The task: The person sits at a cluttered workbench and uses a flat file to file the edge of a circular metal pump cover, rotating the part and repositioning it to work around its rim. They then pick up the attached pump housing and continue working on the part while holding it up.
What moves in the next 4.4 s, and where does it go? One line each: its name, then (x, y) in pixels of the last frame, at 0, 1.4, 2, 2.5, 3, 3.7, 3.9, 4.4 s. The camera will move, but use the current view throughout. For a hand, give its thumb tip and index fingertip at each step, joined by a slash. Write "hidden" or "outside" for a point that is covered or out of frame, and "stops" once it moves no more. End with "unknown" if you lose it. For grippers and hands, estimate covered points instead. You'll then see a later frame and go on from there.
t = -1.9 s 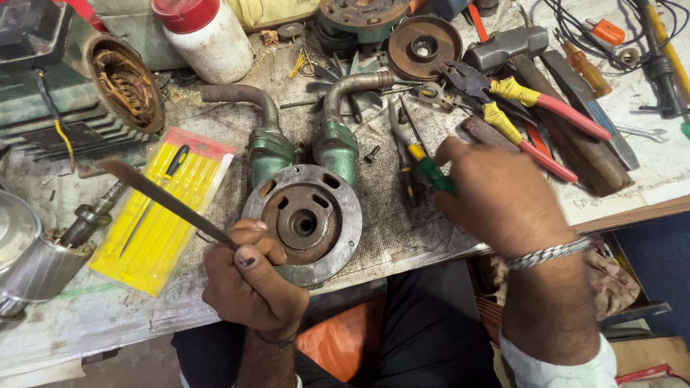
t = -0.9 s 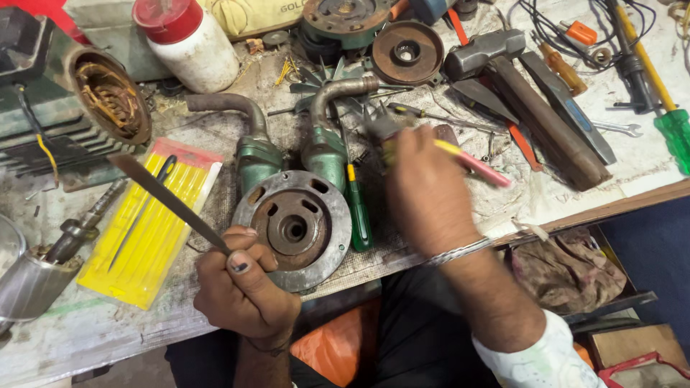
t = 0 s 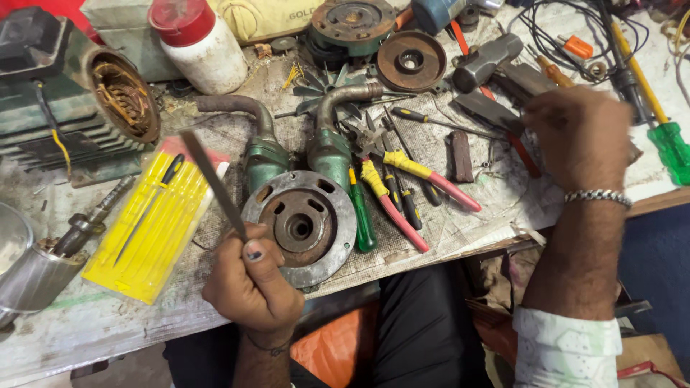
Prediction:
flat metal file: (213, 183) (238, 164) (246, 210) (252, 215) (251, 224) (250, 233) (253, 241) (276, 218)
black and yellow file handle: hidden (510, 88) (357, 184) (359, 183) (360, 185) (360, 193) stops
left hand: (252, 238)/(259, 224) (306, 202)/(284, 178) (285, 207)/(286, 196) (287, 207)/(289, 195) (288, 214)/(290, 207) (293, 219)/(294, 211) (297, 224)/(298, 219) (277, 232)/(271, 205)
right hand: (528, 121)/(529, 113) (516, 118)/(529, 111) (366, 196)/(350, 176) (368, 190)/(356, 175) (370, 187)/(356, 181) (363, 193)/(355, 192) (365, 196)/(357, 195) (354, 208)/(355, 194)

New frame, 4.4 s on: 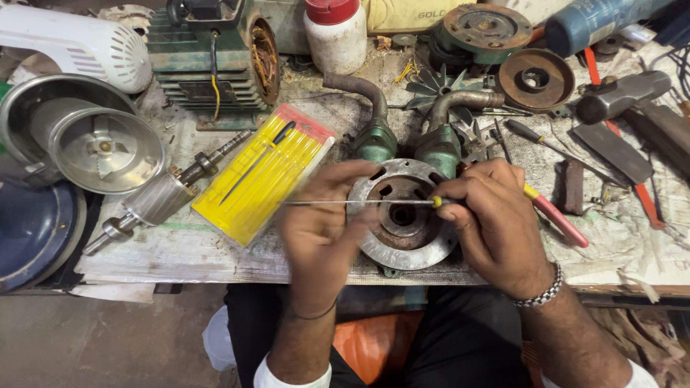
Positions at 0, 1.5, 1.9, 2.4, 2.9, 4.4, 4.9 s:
flat metal file: (356, 202) (484, 202) (470, 200) (461, 198) (460, 201) (451, 192) (460, 207)
left hand: (374, 212)/(369, 187) (455, 289)/(397, 143) (453, 271)/(396, 142) (444, 270)/(398, 147) (446, 272)/(394, 145) (444, 279)/(390, 140) (448, 281)/(409, 149)
right hand: (435, 212)/(438, 198) (550, 276)/(517, 223) (516, 273)/(495, 220) (501, 272)/(488, 222) (510, 275)/(490, 226) (495, 271)/(476, 222) (491, 261)/(471, 207)

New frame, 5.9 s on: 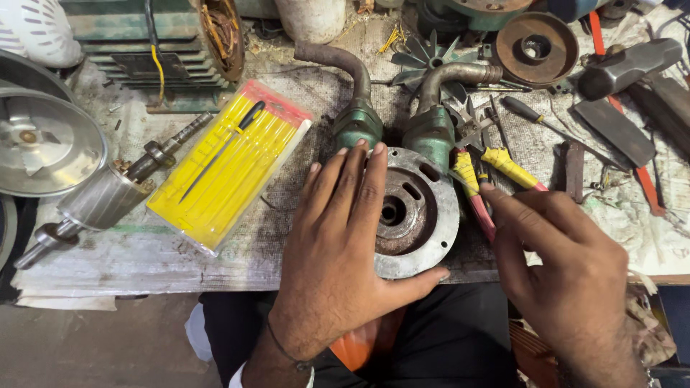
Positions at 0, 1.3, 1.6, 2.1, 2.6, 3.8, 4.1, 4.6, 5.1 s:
flat metal file: (477, 167) (428, 171) (435, 173) (428, 206) (445, 228) (425, 219) (424, 224) (433, 220) (439, 217)
left hand: (442, 276)/(375, 145) (448, 266)/(385, 138) (457, 275)/(389, 140) (452, 275)/(398, 148) (420, 245)/(425, 223) (396, 229)/(414, 215) (387, 231)/(409, 218) (404, 222)/(416, 210) (406, 219)/(422, 217)
right hand: (503, 229)/(491, 192) (499, 249)/(467, 195) (497, 240)/(467, 195) (499, 254)/(465, 218) (527, 267)/(495, 239) (501, 263)/(463, 241) (473, 246)/(446, 229) (482, 234)/(448, 215) (482, 212)/(465, 210)

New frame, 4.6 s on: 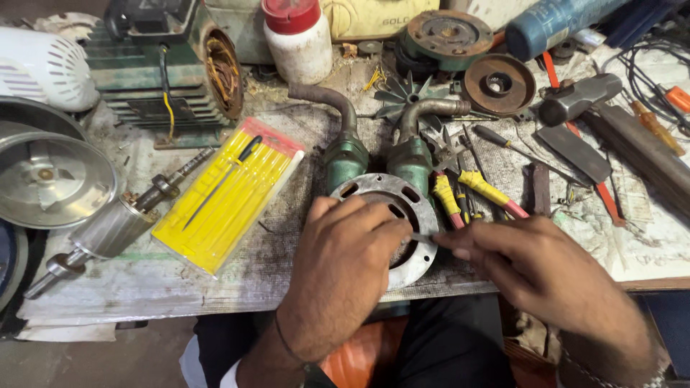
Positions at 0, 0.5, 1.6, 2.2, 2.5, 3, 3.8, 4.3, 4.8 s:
flat metal file: (420, 238) (427, 236) (427, 259) (417, 247) (429, 254) (430, 255) (429, 258) (439, 223) (433, 221)
left hand: (393, 241)/(404, 230) (395, 238)/(410, 236) (395, 254)/(413, 250) (398, 247)/(408, 238) (371, 313)/(342, 154) (383, 302)/(345, 137) (384, 299)/(345, 136) (382, 300)/(346, 141) (382, 304)/(352, 142)
right hand: (467, 251)/(435, 233) (468, 230)/(452, 229) (478, 280)/(456, 261) (483, 297)/(456, 271) (496, 294)/(468, 266) (498, 275)/(480, 258) (490, 270)/(470, 259) (495, 267)/(474, 247) (491, 265)/(471, 238)

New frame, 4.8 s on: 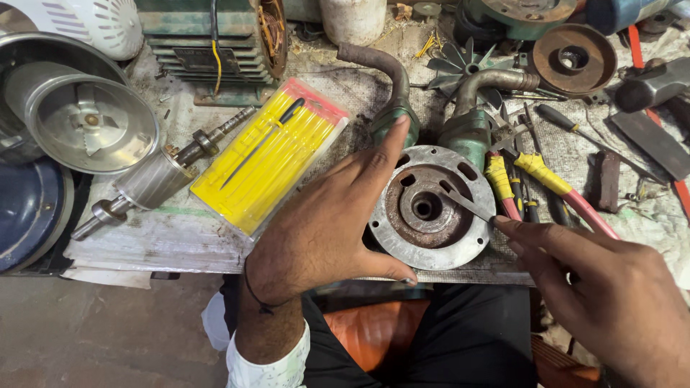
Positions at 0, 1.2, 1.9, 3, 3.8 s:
flat metal file: (470, 206) (460, 228) (449, 234) (453, 234) (447, 229)
green pump housing with round metal cover and pipes: (428, 199) (455, 194) stops
left hand: (412, 284)/(401, 112) (471, 267)/(426, 147) (471, 276)/(453, 234) (493, 325)/(447, 231) (485, 289)/(451, 236)
right hand: (529, 258)/(511, 228) (538, 302)/(497, 253) (523, 312)/(486, 259) (520, 312)/(485, 250) (469, 286)/(466, 250)

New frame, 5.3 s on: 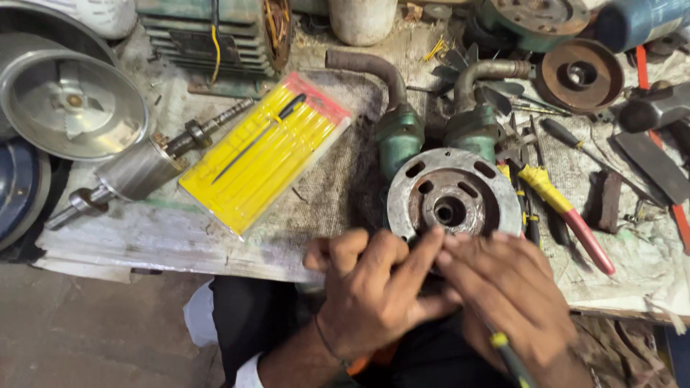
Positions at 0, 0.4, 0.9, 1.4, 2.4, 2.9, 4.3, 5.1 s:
flat metal file: (434, 224) (435, 219) (436, 227) (430, 222) (430, 225) (427, 211) (432, 215) (430, 225)
black and yellow file handle: (511, 360) (506, 357) (502, 366) (491, 364) (479, 366) (483, 351) (479, 358) (492, 363)

